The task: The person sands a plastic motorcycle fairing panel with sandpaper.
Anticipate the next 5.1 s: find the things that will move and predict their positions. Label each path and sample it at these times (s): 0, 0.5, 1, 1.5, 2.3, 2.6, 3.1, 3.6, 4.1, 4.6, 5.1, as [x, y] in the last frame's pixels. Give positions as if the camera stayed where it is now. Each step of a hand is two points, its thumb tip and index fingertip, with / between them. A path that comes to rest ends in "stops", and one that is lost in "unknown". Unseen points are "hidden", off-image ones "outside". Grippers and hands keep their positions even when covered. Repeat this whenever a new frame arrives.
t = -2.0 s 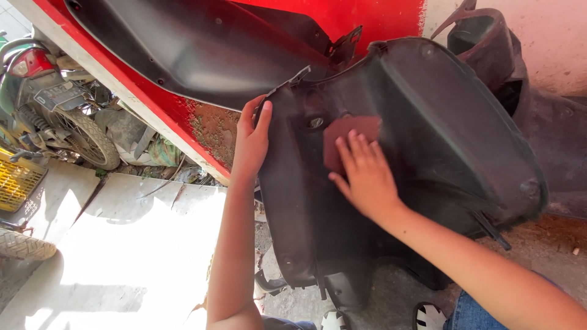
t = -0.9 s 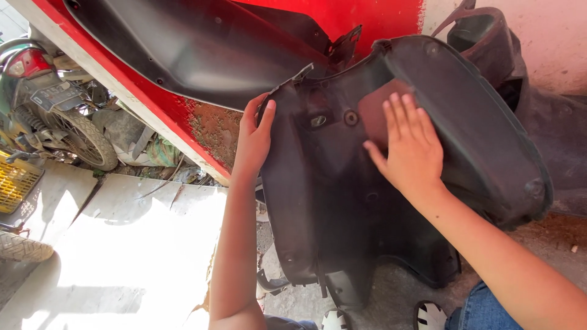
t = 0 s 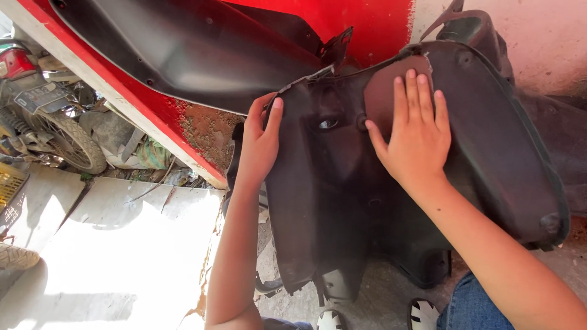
reddish-brown sandpaper: [397, 94] [427, 109] [458, 129] [446, 113] [447, 92] [464, 117] [446, 117] [451, 110] [474, 140] [477, 148] [481, 142]
left hand: [279, 102]/[280, 94] [278, 104]/[278, 99] [285, 107]/[275, 97] [295, 119]/[269, 95] [291, 119]/[269, 93] stops
right hand: [372, 121]/[403, 79] [416, 137]/[440, 92] [430, 162]/[463, 119] [397, 155]/[429, 90] [411, 122]/[447, 64] [418, 147]/[462, 88] [397, 154]/[434, 93] [415, 137]/[430, 86] [443, 168]/[471, 122] [448, 174]/[477, 132] [448, 166]/[479, 126]

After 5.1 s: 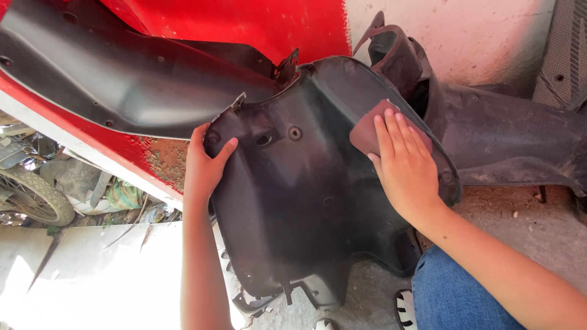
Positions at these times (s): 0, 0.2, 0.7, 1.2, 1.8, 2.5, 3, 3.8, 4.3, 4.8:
black plastic fairing panel with flag sticker: [326, 183] [328, 184] [327, 187] [326, 185] [326, 182] [328, 182] [331, 186] [331, 184] [330, 183] [348, 186]
reddish-brown sandpaper: [389, 133] [414, 164] [336, 91] [360, 108] [376, 116] [354, 104] [353, 105] [420, 169] [359, 197] [308, 210]
left hand: [234, 141]/[210, 123] [235, 142]/[214, 126] [238, 144]/[212, 126] [238, 142]/[218, 126] [237, 140]/[216, 124] [238, 144]/[218, 129] [243, 145]/[221, 132] [240, 142]/[220, 129] [216, 133]/[221, 126] [230, 138]/[227, 118]
right hand: [371, 157]/[383, 120] [398, 188]/[408, 152] [331, 108]/[329, 75] [346, 131]/[354, 93] [360, 139]/[375, 101] [340, 128]/[349, 90] [340, 128]/[349, 90] [416, 195]/[421, 163] [363, 208]/[361, 175] [306, 214]/[309, 179]

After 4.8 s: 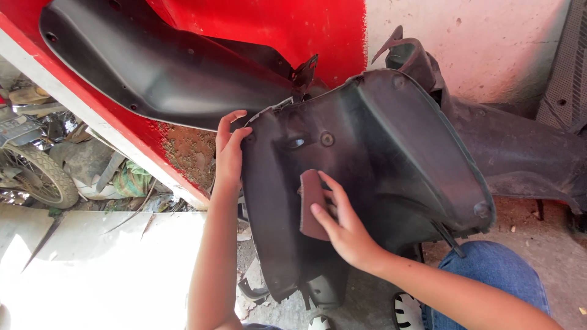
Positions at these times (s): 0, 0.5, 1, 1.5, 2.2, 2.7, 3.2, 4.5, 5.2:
black plastic fairing panel with flag sticker: [353, 188] [355, 179] [358, 186] [381, 191] [381, 230] [365, 189] [338, 147] [314, 171] [320, 173]
reddish-brown sandpaper: [315, 204] [299, 206] [297, 205] [374, 197] [530, 143] outside hidden [351, 160] [363, 152]
left hand: [248, 132]/[247, 113] [253, 123]/[244, 115] [261, 122]/[253, 116] [272, 117]/[274, 108] [303, 136]/[315, 130] [287, 164]/[302, 159] [250, 156]/[264, 157] [254, 181]/[263, 188] [256, 186]/[269, 190]
right hand: [314, 207]/[319, 176] [282, 235]/[304, 170] [291, 247]/[298, 176] [375, 207]/[360, 172] [464, 154]/[474, 92] [572, 17]/outside unknown

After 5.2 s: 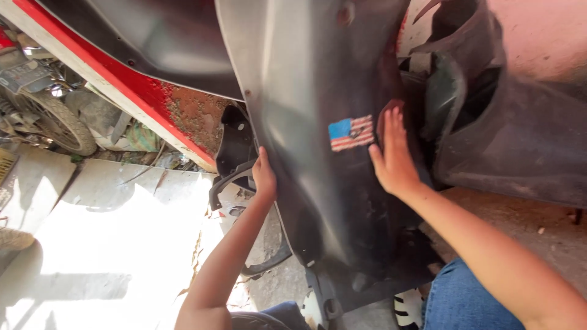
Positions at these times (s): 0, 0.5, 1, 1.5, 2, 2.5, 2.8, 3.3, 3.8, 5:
black plastic fairing panel with flag sticker: [335, 142] [317, 186] [322, 188] [326, 199] [330, 204] [322, 209] stops
reddish-brown sandpaper: [390, 124] [362, 190] [362, 178] [368, 189] [370, 180] [435, 114] [348, 155] [357, 137] [358, 144] [358, 138]
left hand: [262, 150]/[277, 154] [249, 193]/[261, 194] [259, 202]/[271, 203] [263, 201]/[271, 206] [188, 148]/[186, 135] [230, 97]/[233, 81] [236, 102]/[243, 81] [239, 111]/[244, 83] stops
right hand: [372, 146]/[392, 113] [340, 218]/[358, 179] [344, 209]/[355, 171] [349, 218]/[361, 182] [358, 203]/[368, 170] [459, 121]/[443, 91] [335, 192]/[338, 146] [344, 157]/[343, 131] [350, 161]/[345, 136] [342, 166]/[341, 133]

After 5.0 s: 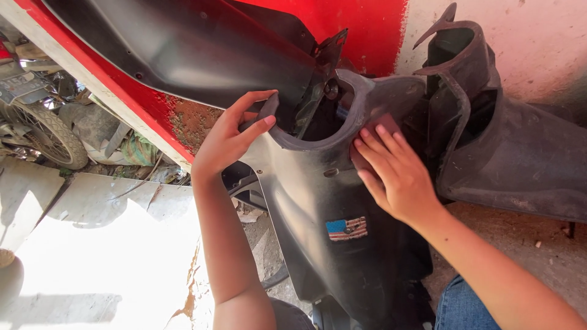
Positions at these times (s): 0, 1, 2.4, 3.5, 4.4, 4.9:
reddish-brown sandpaper: [376, 145] [376, 152] [400, 134] [398, 139] [376, 164] [376, 158]
right hand: [361, 170]/[361, 141] [355, 177]/[359, 141] [369, 161]/[389, 114] [380, 167]/[383, 126] [348, 193]/[364, 142] [352, 185]/[358, 144]

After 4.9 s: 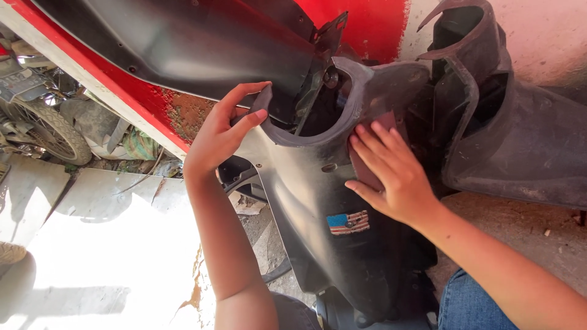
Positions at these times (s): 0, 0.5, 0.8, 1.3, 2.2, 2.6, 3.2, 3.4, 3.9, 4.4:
reddish-brown sandpaper: [374, 149] [387, 133] [387, 143] [379, 151] [370, 152] [379, 143] [376, 153] [377, 157] [385, 148] [384, 148]
left hand: [264, 115]/[265, 84] [264, 114]/[266, 84] [263, 116]/[266, 85] [265, 116]/[267, 85] [263, 114]/[267, 94] [260, 114]/[269, 119] stops
right hand: [351, 178]/[355, 136] [367, 162]/[375, 119] [375, 166]/[384, 121] [375, 154]/[373, 128] [357, 172]/[360, 132] [367, 166]/[364, 128] [375, 167]/[379, 133] [385, 159]/[386, 129] [392, 151]/[390, 125] [400, 152]/[385, 122]

